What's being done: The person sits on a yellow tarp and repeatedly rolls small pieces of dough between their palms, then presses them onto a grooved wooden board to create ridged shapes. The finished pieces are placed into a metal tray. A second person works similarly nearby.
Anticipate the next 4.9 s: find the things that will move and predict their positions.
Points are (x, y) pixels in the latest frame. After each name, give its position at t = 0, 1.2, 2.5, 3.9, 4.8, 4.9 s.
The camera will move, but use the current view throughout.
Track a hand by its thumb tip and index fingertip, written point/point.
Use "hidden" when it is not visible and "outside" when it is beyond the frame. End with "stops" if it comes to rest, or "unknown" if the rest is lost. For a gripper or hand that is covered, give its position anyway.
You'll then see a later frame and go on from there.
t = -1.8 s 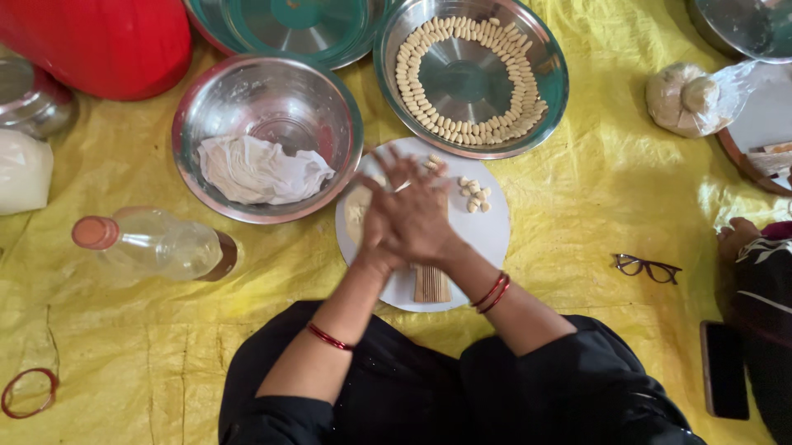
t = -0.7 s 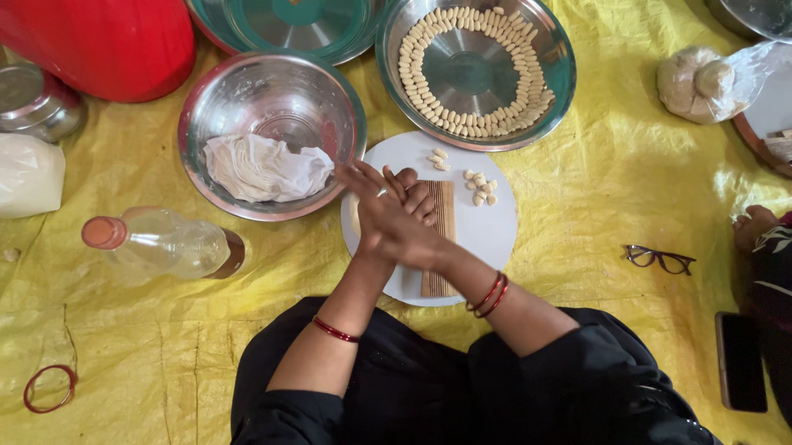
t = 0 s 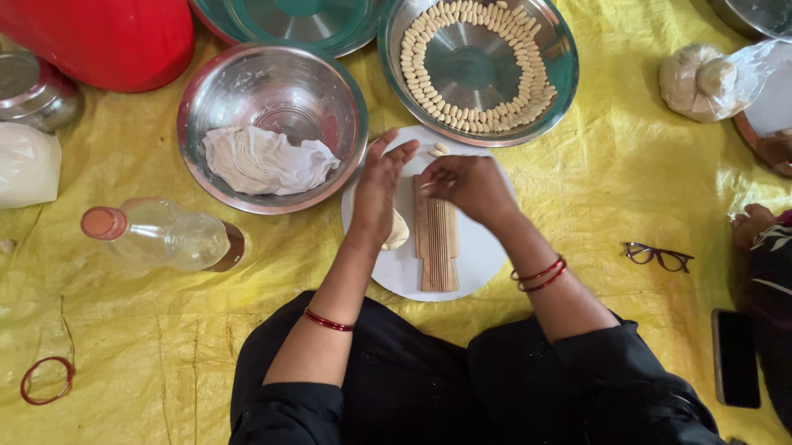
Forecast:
small dough piece: (426, 185) (438, 158) hidden hidden hidden hidden
small dough piece: hidden hidden hidden (396, 207) (439, 206) (438, 205)
left hand: (392, 154)/(397, 130) (427, 242)/(423, 152) (393, 162)/(453, 152) (359, 146)/(433, 135) (431, 240)/(425, 153) (429, 245)/(426, 154)
right hand: (425, 196)/(425, 180) (435, 174)/(446, 153) (366, 246)/(358, 178) (401, 208)/(397, 182) (437, 215)/(438, 200) (435, 212)/(440, 191)

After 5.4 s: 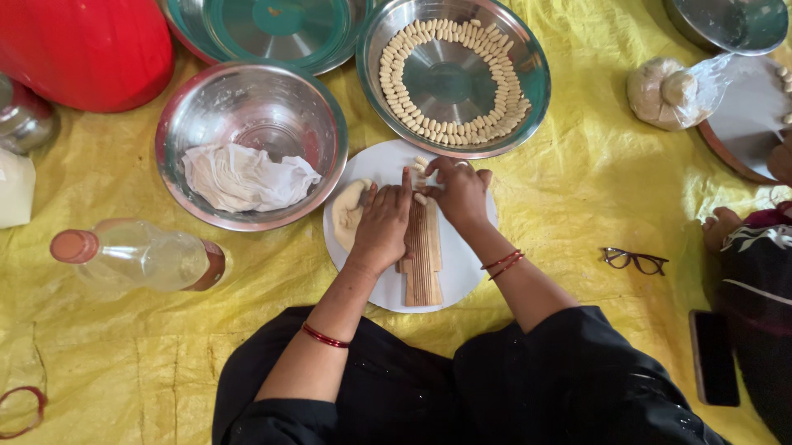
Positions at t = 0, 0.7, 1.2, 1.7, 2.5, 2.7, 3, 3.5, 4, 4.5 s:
small dough piece: (421, 198) (428, 181) hidden hidden hidden hidden hidden hidden hidden hidden
left hand: (414, 260)/(404, 168) (413, 247)/(410, 179) (353, 329)/(344, 301) (359, 393)/(348, 385) (349, 345)/(326, 340) (353, 367)/(319, 362) (326, 436)/(278, 434) (340, 353)/(300, 358) (397, 330)/(378, 326) (536, 330)/(508, 334)
right hand: (424, 191)/(431, 173) (484, 182)/(495, 174) (625, 317)/(610, 316) (635, 351)/(601, 352) outside outside outside outside (615, 223)/(597, 218) (529, 296)/(529, 303)

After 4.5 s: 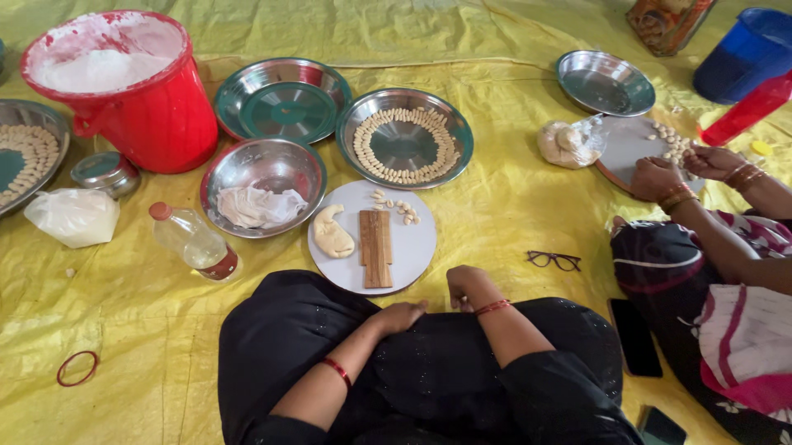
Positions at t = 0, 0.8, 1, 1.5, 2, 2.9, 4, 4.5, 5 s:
small dough piece: hidden hidden hidden hidden (411, 223) (391, 200) hidden hidden hidden
left hand: (439, 303)/(430, 319) (423, 336)/(421, 333) (409, 344)/(397, 340) (404, 296)/(402, 301) (368, 219)/(374, 217) (344, 203)/(370, 199) (344, 204)/(380, 190) (360, 221)/(374, 224) (448, 292)/(444, 295)
right hand: (458, 300)/(459, 306) (398, 298)/(412, 295) (407, 284)/(419, 285) (432, 212)/(437, 201) (419, 227)/(426, 220) (393, 204)/(389, 196) (322, 257)/(313, 204) (322, 249)/(316, 209) (402, 179)/(364, 181)

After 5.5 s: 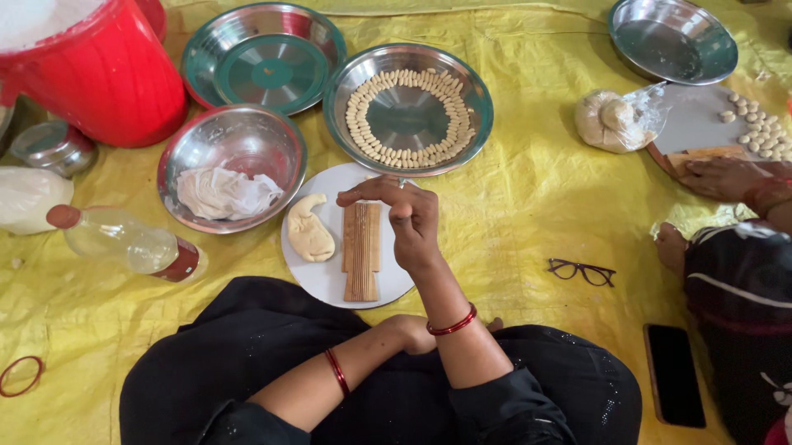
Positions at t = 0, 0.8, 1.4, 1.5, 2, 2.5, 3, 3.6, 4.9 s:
left hand: (454, 343)/(459, 343) (411, 340)/(417, 338) (418, 299)/(424, 289) (412, 328)/(416, 313) (417, 362)/(419, 357) (429, 362)/(406, 354) (398, 349)/(376, 336) (369, 357)/(371, 353) (342, 235)/(349, 220)
right hand: (398, 214)/(350, 199) (418, 296)/(425, 275) (548, 254)/(552, 252) (504, 264)/(507, 264) (447, 312)/(467, 294) (481, 322)/(495, 315) (383, 347)/(413, 347) (374, 380)/(370, 364) (370, 208)/(373, 193)

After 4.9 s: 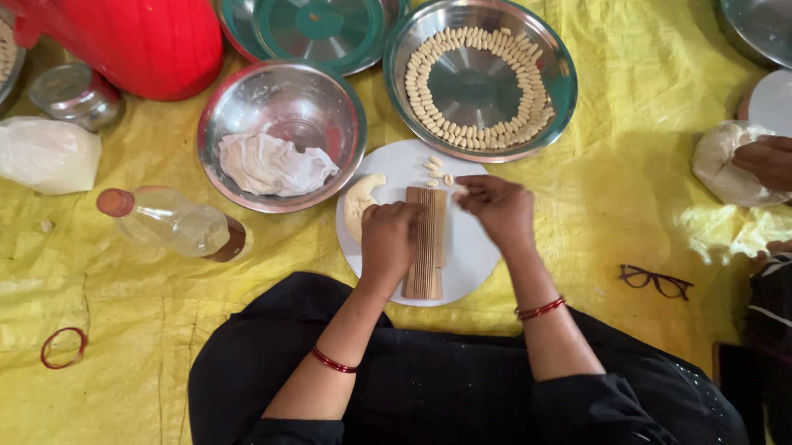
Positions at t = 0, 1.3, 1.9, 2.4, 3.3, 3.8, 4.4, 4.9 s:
grooved wooden board: (426, 242) (438, 241) (438, 246) (435, 244) (434, 247) (441, 250) (450, 245) (463, 265)
small dough piece: (459, 190) (449, 211) (448, 196) (448, 183) hidden hidden hidden hidden
left hand: (424, 226)/(430, 208) (428, 272)/(419, 244) (425, 264)/(418, 240) (429, 268)/(423, 252) (426, 279)/(423, 260) (449, 289)/(449, 236) (462, 264)/(458, 235) (445, 219)/(451, 211)
right hand: (458, 199)/(462, 182) (455, 202)/(463, 186) (464, 194)/(470, 192) (450, 189)/(450, 175) (439, 179)/(443, 155) (486, 213)/(487, 188) (476, 206)/(469, 194) (488, 202)/(481, 192)

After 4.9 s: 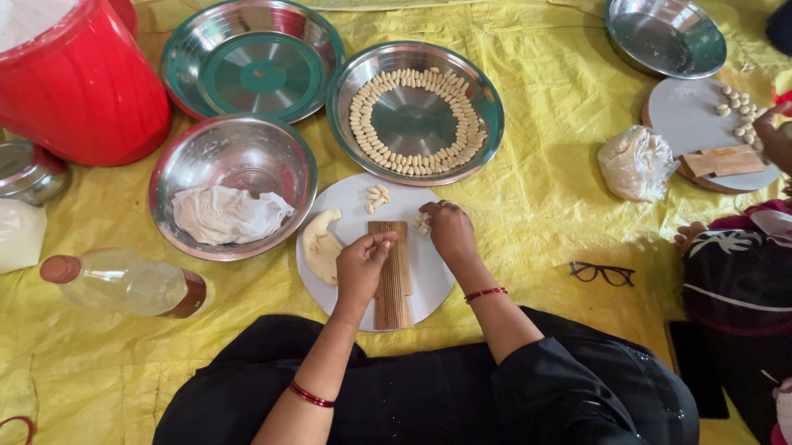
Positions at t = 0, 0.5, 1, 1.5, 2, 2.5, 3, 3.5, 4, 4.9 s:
small dough piece: (423, 220) hidden hidden hidden (363, 280) (352, 273) (412, 221) (388, 246) (388, 242) (375, 210)
left hand: (389, 242)/(395, 233) (342, 218)/(370, 204) (364, 231)/(408, 209) (356, 245)/(406, 225) (330, 227)/(384, 213) (310, 219)/(373, 200) (392, 270)/(382, 258) (394, 295)/(377, 250) (393, 292)/(375, 264) (393, 301)/(372, 258)
right hand: (431, 220)/(424, 212) (398, 238)/(392, 229) (342, 266)/(345, 196) (319, 328)/(304, 252) (533, 184)/(489, 166) (360, 279)/(348, 252) (405, 230)/(409, 218) (385, 253)/(390, 235) (387, 236)/(394, 221) (431, 196)/(419, 188)

